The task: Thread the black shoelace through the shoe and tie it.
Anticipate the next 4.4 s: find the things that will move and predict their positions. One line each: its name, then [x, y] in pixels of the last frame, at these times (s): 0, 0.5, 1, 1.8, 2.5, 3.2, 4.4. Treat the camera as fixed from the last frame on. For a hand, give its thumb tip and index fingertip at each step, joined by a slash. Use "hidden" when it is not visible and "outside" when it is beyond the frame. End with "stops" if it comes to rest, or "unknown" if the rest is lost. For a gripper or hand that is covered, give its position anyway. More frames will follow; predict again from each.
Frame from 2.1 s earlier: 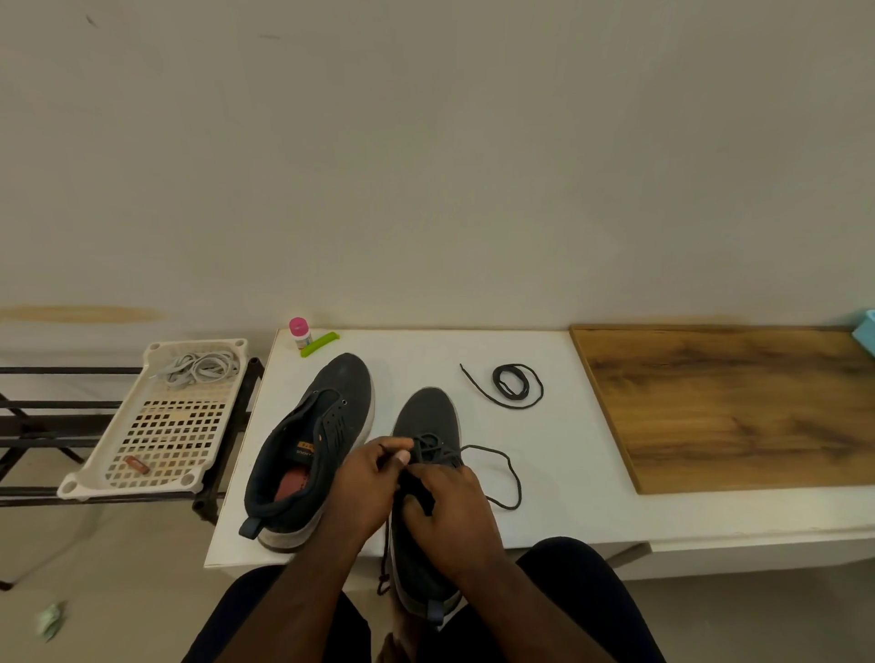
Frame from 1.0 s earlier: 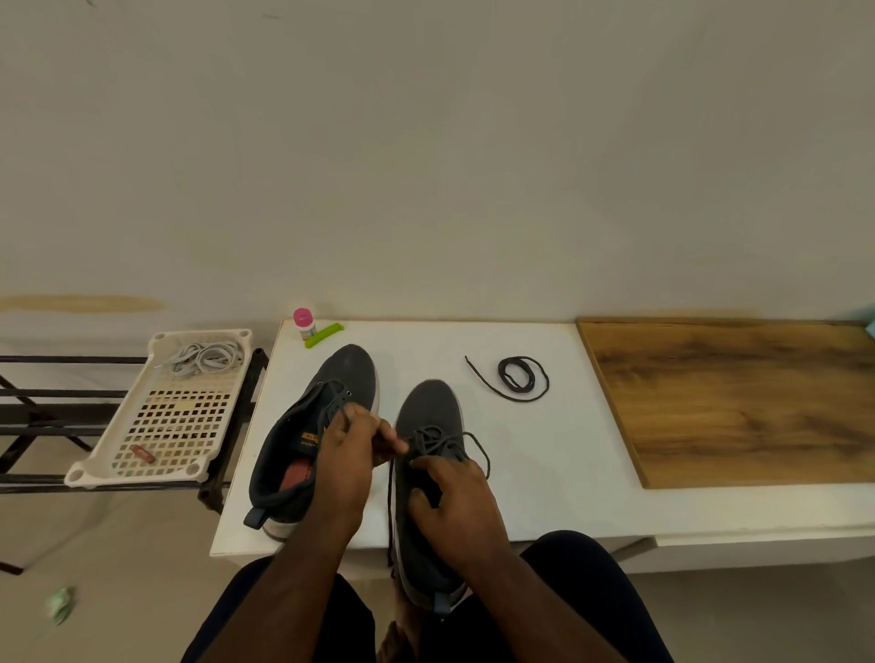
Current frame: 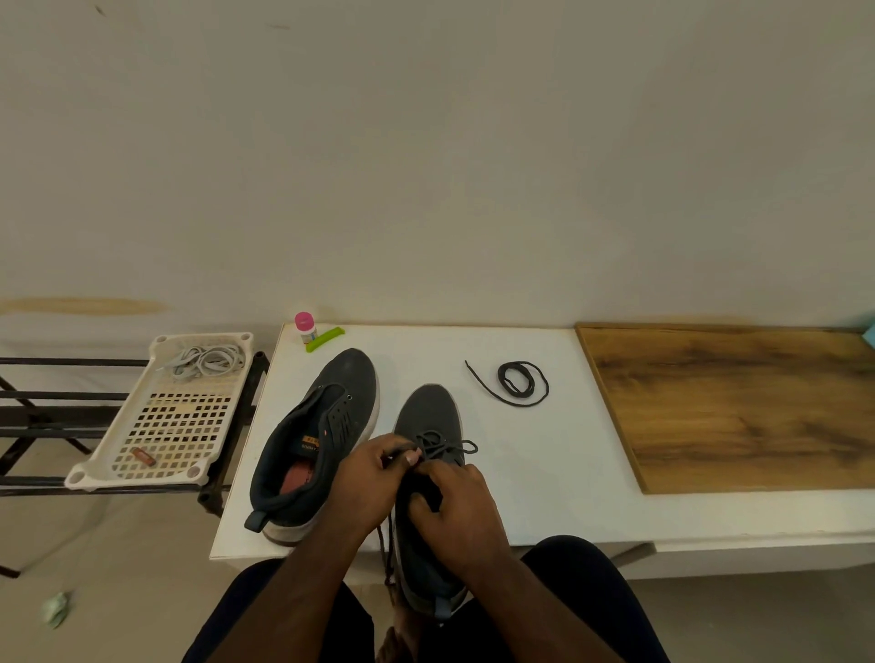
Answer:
black shoelace: [425, 448] [421, 447] [417, 447] [410, 455] [400, 414] [401, 412] [414, 428]
left hand: [412, 451]/[423, 450] [397, 437]/[400, 447] [390, 439]/[397, 430] [388, 459]/[381, 450] [374, 303]/[383, 289] [377, 349]/[392, 324] [442, 448]/[456, 451]
right hand: [415, 490]/[408, 471] [415, 492]/[409, 470] [416, 491]/[411, 469] [429, 466]/[424, 462] [379, 442]/[376, 413] [443, 422]/[429, 412] [432, 487]/[444, 470]

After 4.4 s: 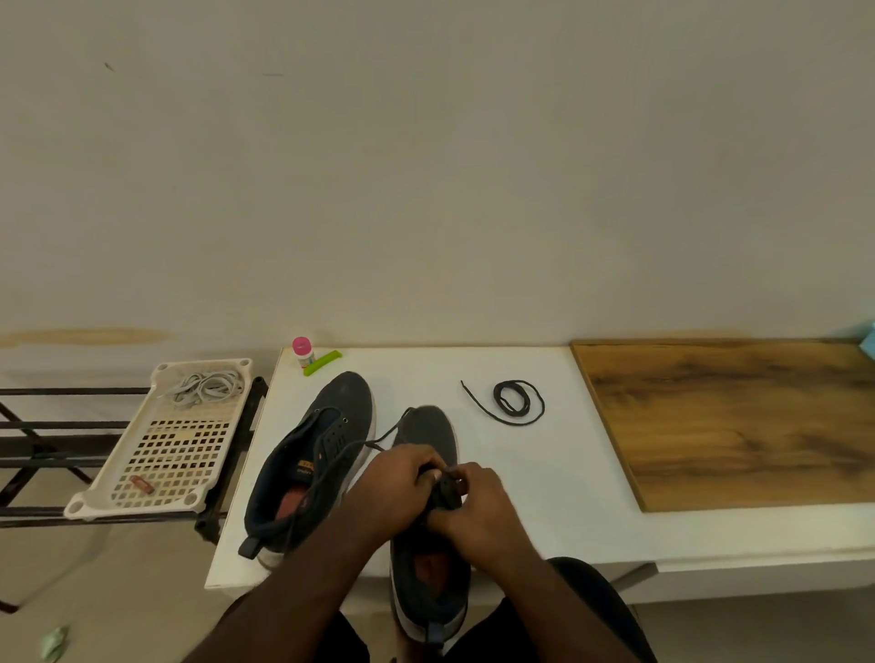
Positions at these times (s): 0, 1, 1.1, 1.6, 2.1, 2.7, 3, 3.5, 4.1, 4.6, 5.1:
black shoelace: [407, 450] [414, 469] stops
left hand: [435, 470]/[449, 472] [425, 487]/[430, 492] [424, 489]/[432, 496] [424, 492]/[434, 496] [423, 495]/[433, 502] [421, 493]/[430, 497] [419, 495]/[432, 499] stops
right hand: [425, 510]/[437, 492] [439, 487]/[435, 495] [447, 486]/[438, 496] [453, 477]/[444, 497] [457, 479]/[442, 494] [453, 479]/[437, 492] [450, 481]/[433, 491] [442, 491]/[432, 489] stops

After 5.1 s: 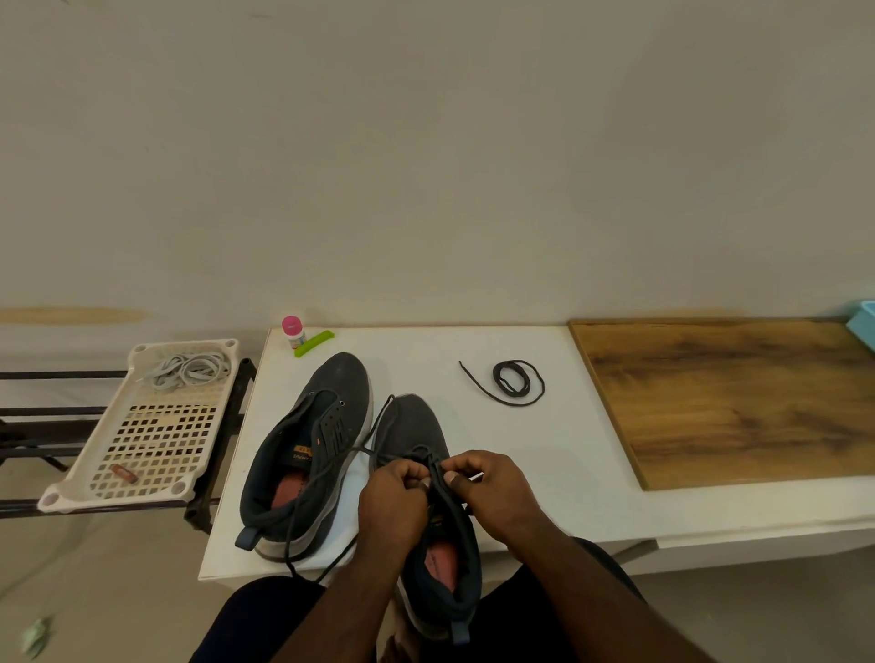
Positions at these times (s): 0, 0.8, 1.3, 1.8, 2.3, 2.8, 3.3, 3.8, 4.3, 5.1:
left hand: [423, 486]/[436, 479] [423, 483]/[433, 480] [426, 479]/[436, 481] [424, 481]/[439, 484] [424, 482]/[437, 470] [426, 491]/[431, 474] [421, 508]/[443, 474] [424, 509]/[446, 471] [425, 515]/[454, 479] [421, 513]/[447, 478]
right hand: [448, 472]/[438, 466] [431, 476]/[436, 467] [458, 463]/[445, 469] [455, 461]/[443, 475] [450, 469]/[444, 473] [453, 463]/[448, 467] [451, 461]/[447, 468] [455, 455]/[453, 462] [458, 456]/[453, 460] [448, 462]/[446, 468]

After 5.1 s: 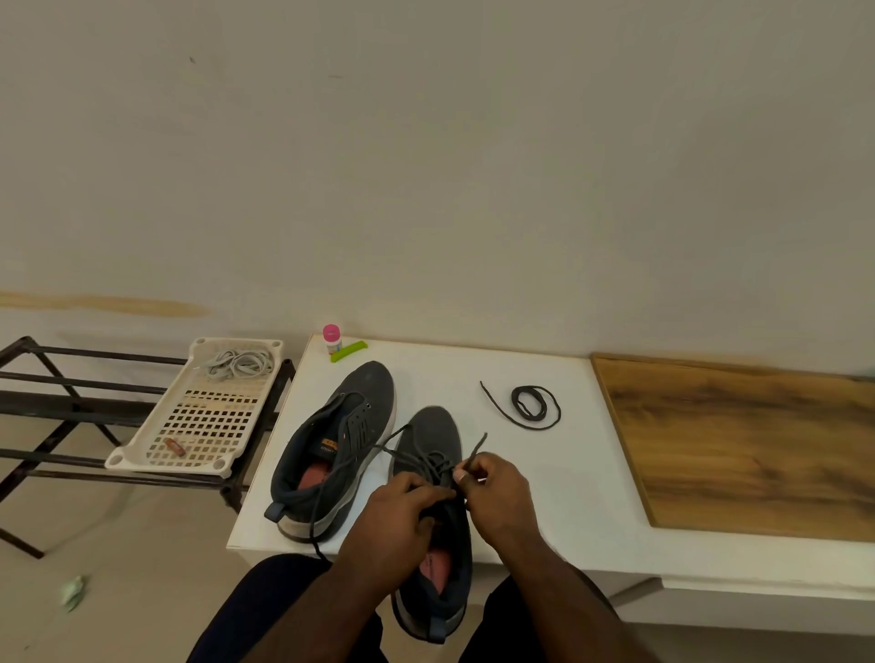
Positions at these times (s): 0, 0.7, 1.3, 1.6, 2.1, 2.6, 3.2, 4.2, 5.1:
left hand: [429, 512]/[456, 483] [429, 513]/[454, 486] [428, 513]/[453, 487] [428, 510]/[451, 486] [426, 510]/[448, 487] [413, 436]/[431, 440] [482, 501]/[482, 497] [437, 476]/[442, 479] [416, 489]/[416, 491]
right hand: [459, 469]/[456, 474] [459, 468]/[457, 467] [471, 454]/[472, 451] [481, 443]/[479, 446] [472, 446]/[472, 447] [446, 477]/[431, 473] [441, 416]/[431, 422] [490, 445]/[465, 433] [440, 491]/[431, 482]

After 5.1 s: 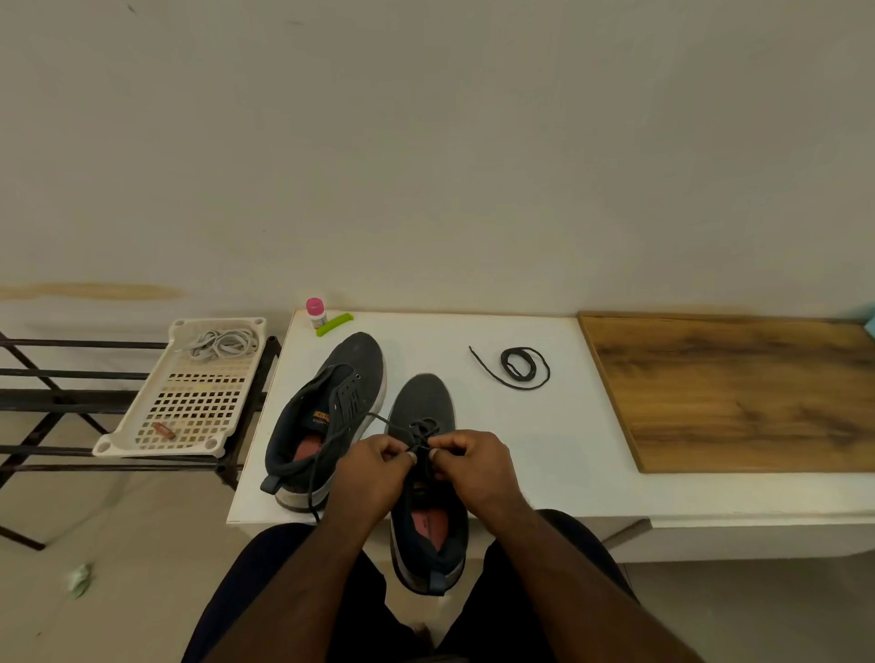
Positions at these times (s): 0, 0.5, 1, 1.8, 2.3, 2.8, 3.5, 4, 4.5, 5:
left hand: [410, 453]/[410, 455] [408, 454]/[413, 455] [405, 442]/[410, 457] [400, 444]/[411, 452] [407, 450]/[411, 455] [393, 438]/[401, 444] [399, 435]/[408, 441] [379, 427]/[385, 436] [397, 442]/[399, 439] [416, 456]/[411, 430]
right hand: [434, 453]/[424, 445] [430, 455]/[424, 449] [431, 455]/[427, 447] [430, 451]/[428, 443] [425, 457]/[417, 453] [401, 491]/[402, 452] [403, 491]/[394, 465] [402, 490]/[394, 461] [460, 440]/[450, 441] [427, 453]/[426, 444]

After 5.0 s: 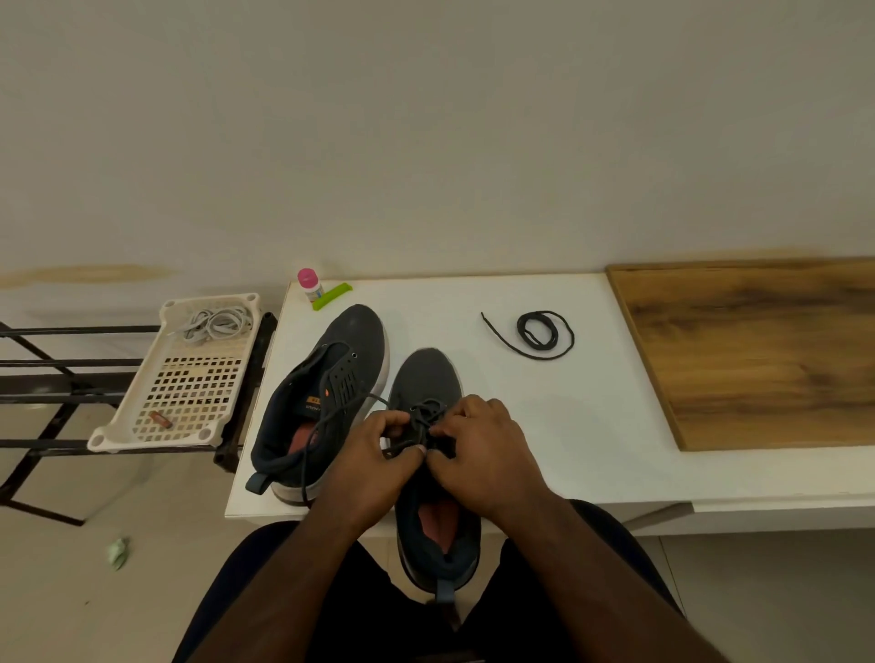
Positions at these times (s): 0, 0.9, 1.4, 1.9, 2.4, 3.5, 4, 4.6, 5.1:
left hand: [417, 445]/[411, 416] [415, 442]/[396, 402] [412, 442]/[407, 413] [412, 439]/[411, 422] [412, 401]/[400, 434] [391, 412]/[393, 419] [392, 415]/[393, 418] [380, 417]/[381, 423] [379, 416]/[379, 423]
right hand: [428, 443]/[429, 431] [427, 432]/[430, 436] [473, 416]/[462, 402] [459, 419]/[453, 426] [451, 409]/[443, 387] [457, 406]/[444, 399] [431, 431]/[427, 426] [427, 424]/[427, 427] [457, 406]/[449, 387]

